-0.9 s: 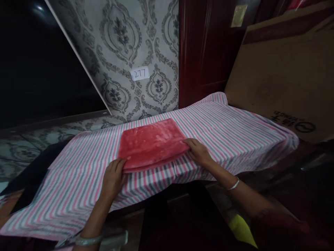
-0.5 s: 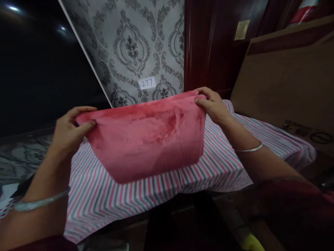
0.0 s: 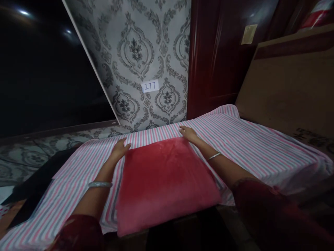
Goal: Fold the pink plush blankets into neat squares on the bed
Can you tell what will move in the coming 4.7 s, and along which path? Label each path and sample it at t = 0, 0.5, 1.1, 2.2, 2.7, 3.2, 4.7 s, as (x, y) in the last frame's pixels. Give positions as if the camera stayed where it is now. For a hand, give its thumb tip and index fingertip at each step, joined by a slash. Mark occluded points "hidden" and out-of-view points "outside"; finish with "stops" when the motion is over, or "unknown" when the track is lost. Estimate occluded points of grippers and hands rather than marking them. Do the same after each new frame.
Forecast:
pink plush blanket: (163, 180) (166, 185) (166, 182) (164, 179) (161, 178) (142, 170) (141, 170)
left hand: (132, 144)/(129, 139) (154, 155)/(150, 148) (154, 153)/(149, 145) (129, 165)/(121, 163) (129, 163)/(119, 155) (122, 159)/(117, 152) (102, 185)/(102, 185)
right hand: (177, 131)/(176, 130) (164, 149)/(165, 145) (165, 147)/(162, 141) (188, 150)/(190, 145) (184, 147)/(183, 141) (170, 147)/(171, 137) (176, 179)/(178, 173)

